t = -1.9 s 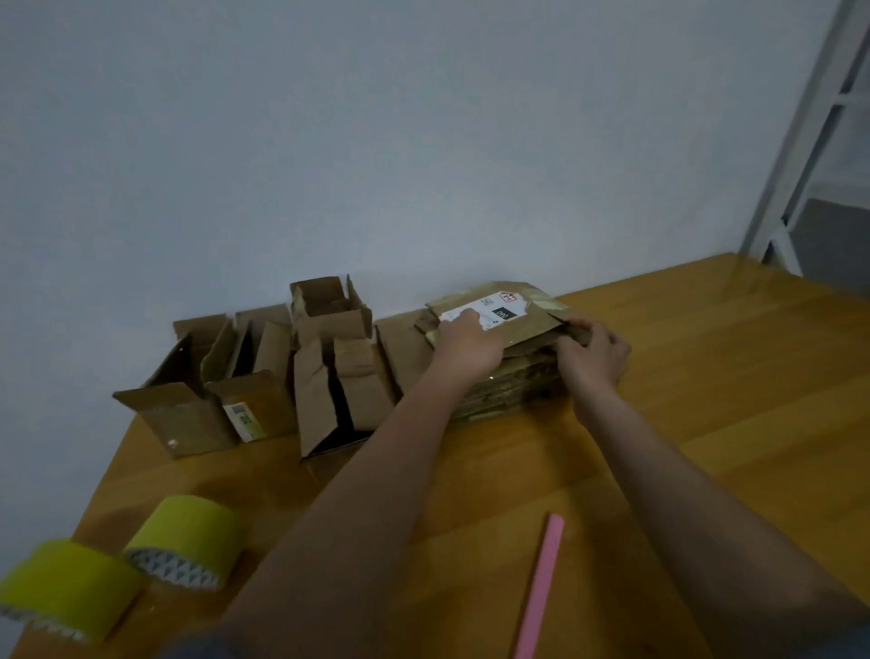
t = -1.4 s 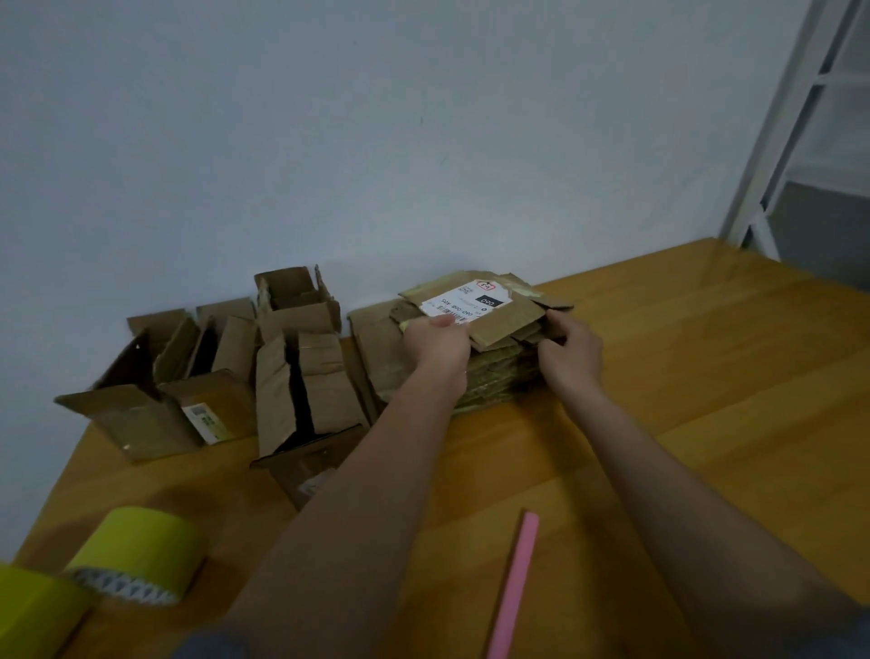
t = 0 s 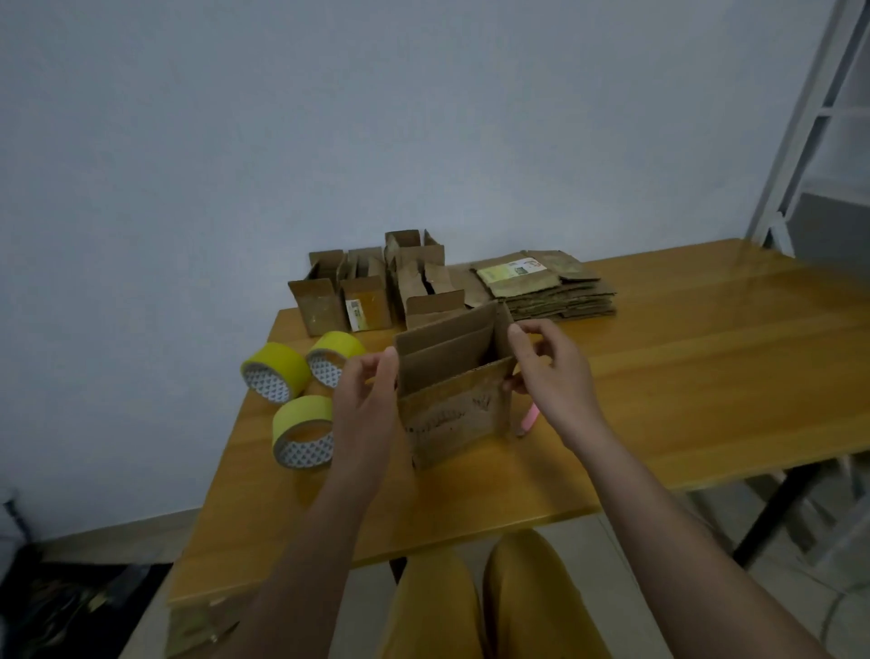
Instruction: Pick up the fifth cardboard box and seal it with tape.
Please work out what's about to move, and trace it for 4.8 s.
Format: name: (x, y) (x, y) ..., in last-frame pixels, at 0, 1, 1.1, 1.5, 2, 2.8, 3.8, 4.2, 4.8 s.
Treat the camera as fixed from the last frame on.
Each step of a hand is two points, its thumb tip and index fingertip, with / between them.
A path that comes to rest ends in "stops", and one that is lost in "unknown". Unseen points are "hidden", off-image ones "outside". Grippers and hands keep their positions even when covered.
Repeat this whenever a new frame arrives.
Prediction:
cardboard box with large white shipping label: (455, 387) (435, 397) (435, 397) (438, 398) (428, 403) (427, 401) (427, 397) (446, 396) (445, 395)
yellow tape roll: (306, 432) (306, 432) (306, 432) (306, 432) (307, 425) (331, 415) (315, 293) (405, 300) (416, 311)
left hand: (388, 348)/(401, 362) (396, 370)/(376, 331) (397, 368)/(389, 345) (408, 374)/(400, 362) (332, 420)/(329, 434) (304, 423)/(301, 437) (288, 311)/(298, 318) (399, 319)/(402, 317) (391, 317)/(389, 335)
right hand: (515, 324)/(509, 325) (475, 359)/(470, 331) (474, 356)/(471, 352) (475, 351)/(464, 339) (450, 358)/(439, 355) (451, 358)/(439, 355) (446, 355)/(435, 352) (450, 326)/(453, 352) (461, 328)/(459, 350)

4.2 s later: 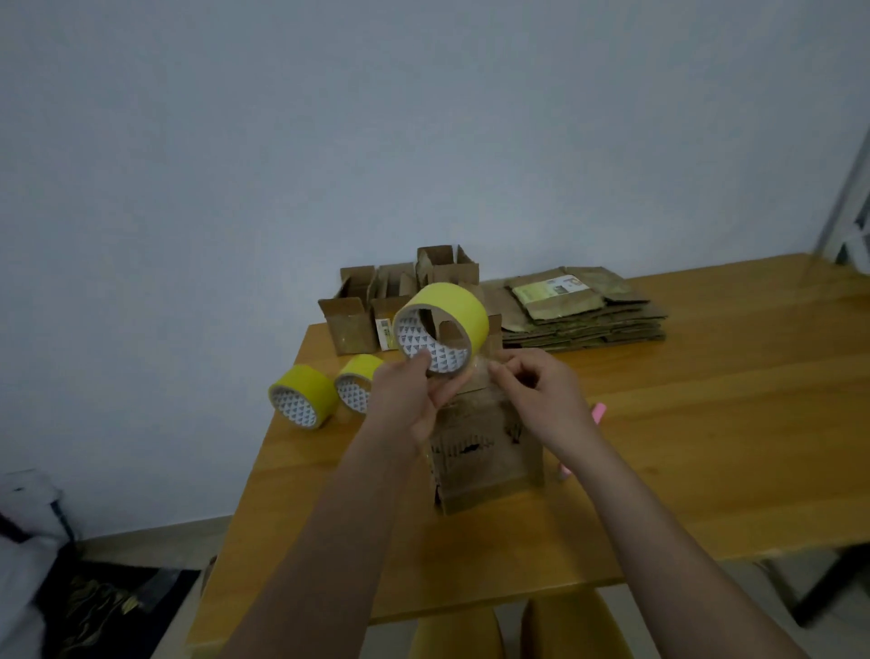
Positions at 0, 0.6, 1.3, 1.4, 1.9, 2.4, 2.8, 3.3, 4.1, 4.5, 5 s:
cardboard box with large white shipping label: (485, 442) (482, 437) (473, 424) (473, 424) (473, 424) (473, 424) (473, 424) (456, 429) (453, 431) (444, 435) (456, 440)
yellow tape roll: (440, 327) (454, 338) (429, 334) (437, 341) (439, 342) (421, 341) (420, 343) (423, 349) (373, 394) (368, 423) (391, 446)
left hand: (433, 350)/(437, 347) (425, 348)/(423, 369) (406, 344)/(399, 358) (402, 342)/(397, 352) (400, 342)/(403, 356) (381, 343)/(390, 359) (384, 344)/(391, 362) (414, 365)/(398, 378) (359, 415)/(346, 410) (345, 440)/(338, 436) (404, 411)/(393, 425)
right hand: (489, 360)/(493, 390) (501, 361)/(497, 384) (545, 346)/(530, 355) (554, 344)/(539, 353) (547, 339)/(534, 360) (510, 365)/(513, 402) (522, 382)/(548, 363) (487, 391)/(476, 375) (493, 399)/(477, 377) (472, 414)/(456, 392) (485, 407)/(459, 395)

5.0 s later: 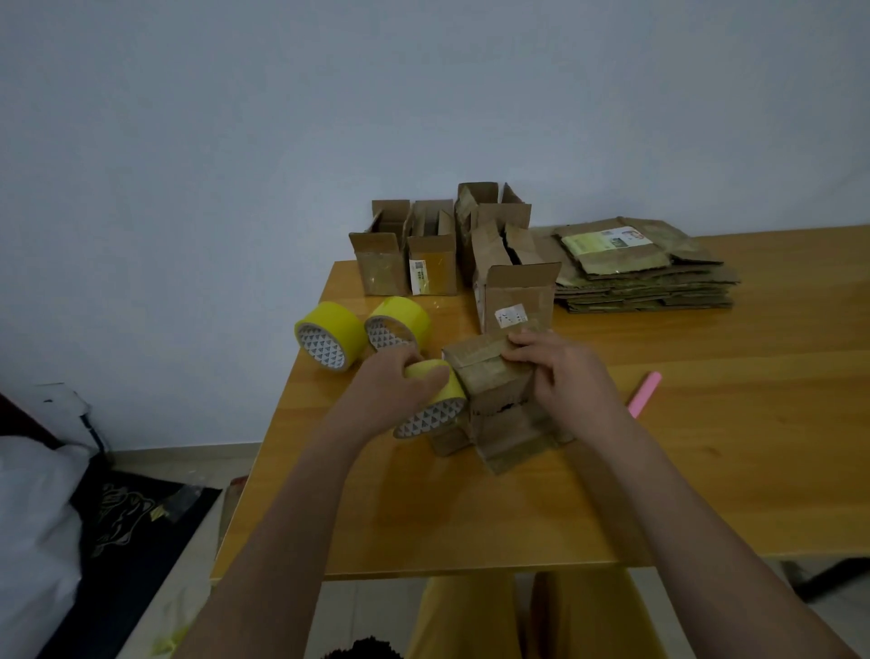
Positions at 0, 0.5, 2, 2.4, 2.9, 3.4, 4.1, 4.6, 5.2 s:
cardboard box with large white shipping label: (498, 398) (492, 394) (494, 380) (495, 377) (490, 371) (504, 368) stops
yellow tape roll: (430, 399) (420, 391) (436, 424) (439, 448) (450, 439) stops
pink utility knife: (643, 395) (643, 395) (643, 395) (643, 395) (643, 395) (643, 395) (627, 359) (567, 390) (557, 392)
left hand: (445, 363)/(430, 376) (457, 344)/(424, 363) (456, 397)/(454, 383) (483, 394)/(459, 404) (466, 401)/(469, 401) (465, 400)/(468, 394) (464, 383)/(468, 387) (460, 385)/(463, 390) (467, 388)/(467, 391)
right hand: (533, 366)/(505, 350) (465, 405)/(492, 349) (469, 363)/(485, 331) (476, 376)/(483, 334) (462, 384)/(480, 343) (546, 340)/(537, 322) (576, 359)/(572, 364) (526, 397)/(521, 390) (520, 400)/(507, 392)

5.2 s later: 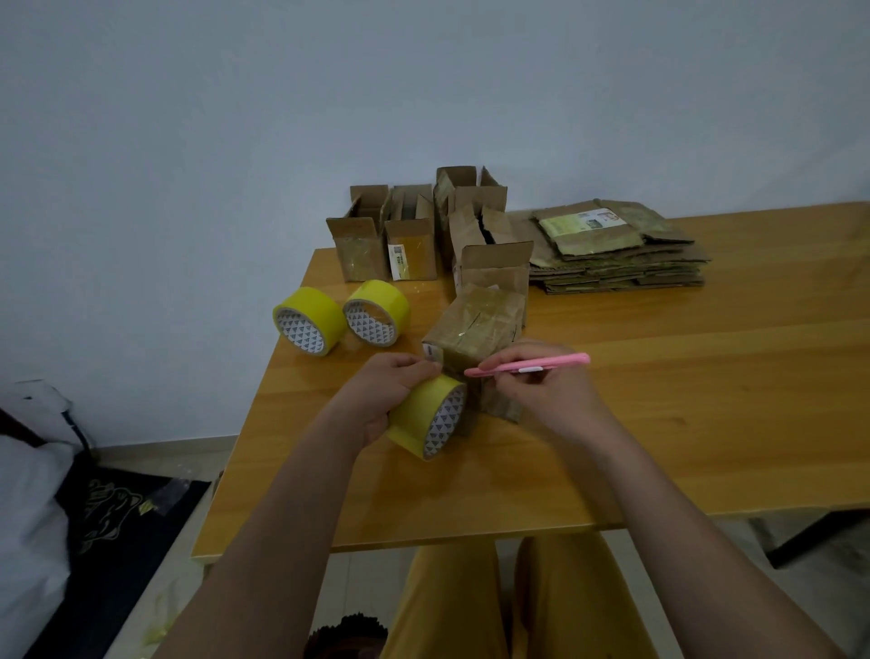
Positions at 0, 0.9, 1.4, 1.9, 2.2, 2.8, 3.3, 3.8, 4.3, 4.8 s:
yellow tape roll: (427, 416) (426, 412) (410, 414) (393, 412) (372, 406) (368, 417) (364, 418) (358, 416) (324, 417) (280, 442)
pink utility knife: (527, 365) (596, 391) stops
left hand: (442, 366)/(444, 370) (453, 377)/(450, 373) (441, 383)/(442, 378) (411, 390)/(412, 366) (401, 414)/(387, 360) (393, 430)/(385, 370) (393, 425)/(386, 369) (385, 421)/(379, 366) (364, 397)/(338, 387) (348, 431)/(305, 415)
right hand: (493, 375)/(480, 367) (443, 361)/(453, 323) (449, 357)/(460, 330) (439, 357)/(431, 350) (394, 378)/(391, 363) (398, 378)/(404, 389) (406, 385)/(406, 397) (389, 388)/(392, 396) (393, 386)/(392, 405) (405, 429)/(407, 471)

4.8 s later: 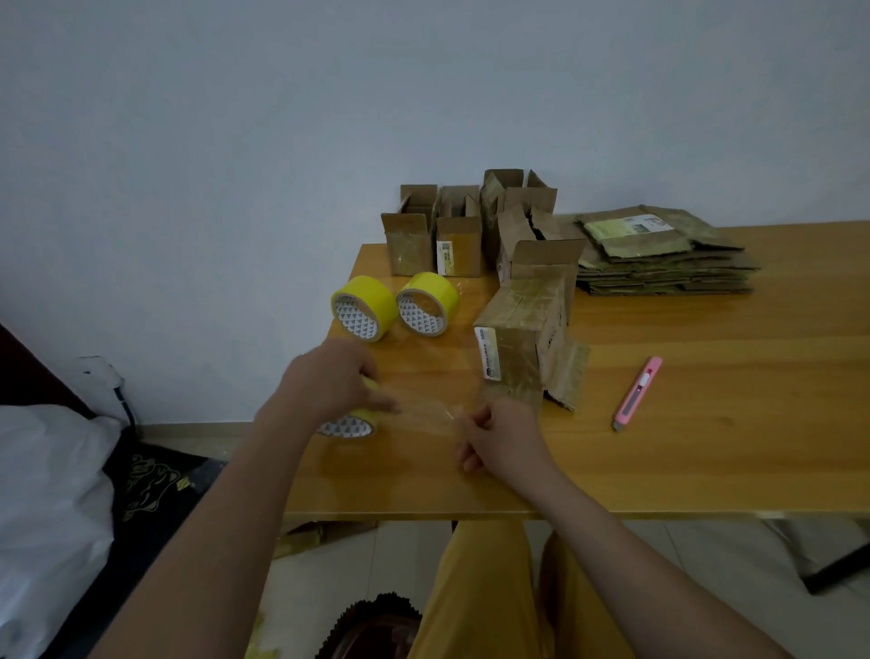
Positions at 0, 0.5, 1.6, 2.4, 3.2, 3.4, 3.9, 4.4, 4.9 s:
cardboard box with large white shipping label: (527, 341) (527, 341) (524, 369) (522, 373) (521, 366) (519, 366) (520, 369) (522, 321) (531, 335)
yellow tape roll: (348, 412) (372, 415) (388, 401) stops
left hand: (407, 407)/(365, 392) (437, 385)/(411, 353) (484, 316)/(470, 323) (494, 307)/(482, 338) (481, 311)/(478, 312) (480, 316)/(489, 333) (484, 326)/(482, 343) (454, 269)/(482, 291) (484, 318)/(489, 313)
right hand: (458, 411)/(461, 449) (497, 421)/(495, 427) (576, 293)/(586, 345) (535, 306)/(561, 338) (577, 314)/(559, 311) (578, 315)/(552, 319) (580, 318)/(559, 347) (605, 315)/(607, 274) (589, 322)/(578, 324)

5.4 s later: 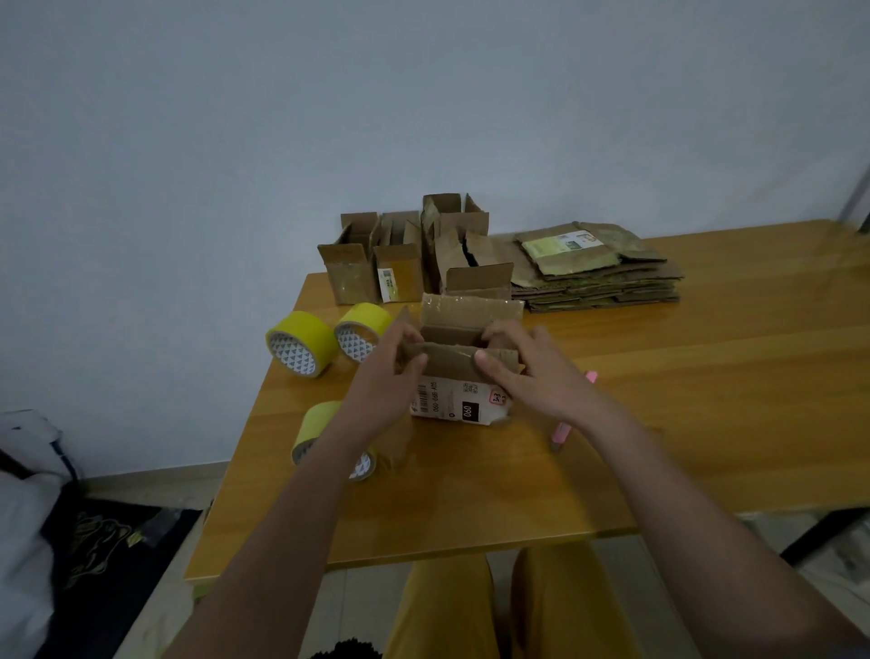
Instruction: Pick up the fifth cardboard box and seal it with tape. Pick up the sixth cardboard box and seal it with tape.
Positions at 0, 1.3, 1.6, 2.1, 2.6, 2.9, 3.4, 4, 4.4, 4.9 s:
cardboard box with large white shipping label: (464, 363) (445, 321) (433, 313) (432, 275) stops
cardboard box with yellow and white label: (583, 247) (583, 247) (583, 247) (583, 247) (583, 247) (587, 246) (593, 240) (629, 241) (552, 306) (482, 344)
left hand: (422, 349)/(425, 344) (442, 345)/(410, 311) (425, 331)/(422, 343) (480, 314)/(487, 306) (576, 307)/(577, 279) (573, 310)/(573, 280) (579, 311)/(581, 270) (611, 274)/(579, 233) (474, 309)/(471, 291) (407, 307)/(403, 304)
right hand: (475, 351)/(480, 338) (480, 341)/(473, 313) (484, 333)/(474, 306) (576, 311)/(574, 285) (634, 294)/(637, 270) (644, 287)/(641, 263) (661, 300)/(653, 254) (700, 248)/(697, 205) (628, 270)/(617, 247) (575, 291)/(569, 262)

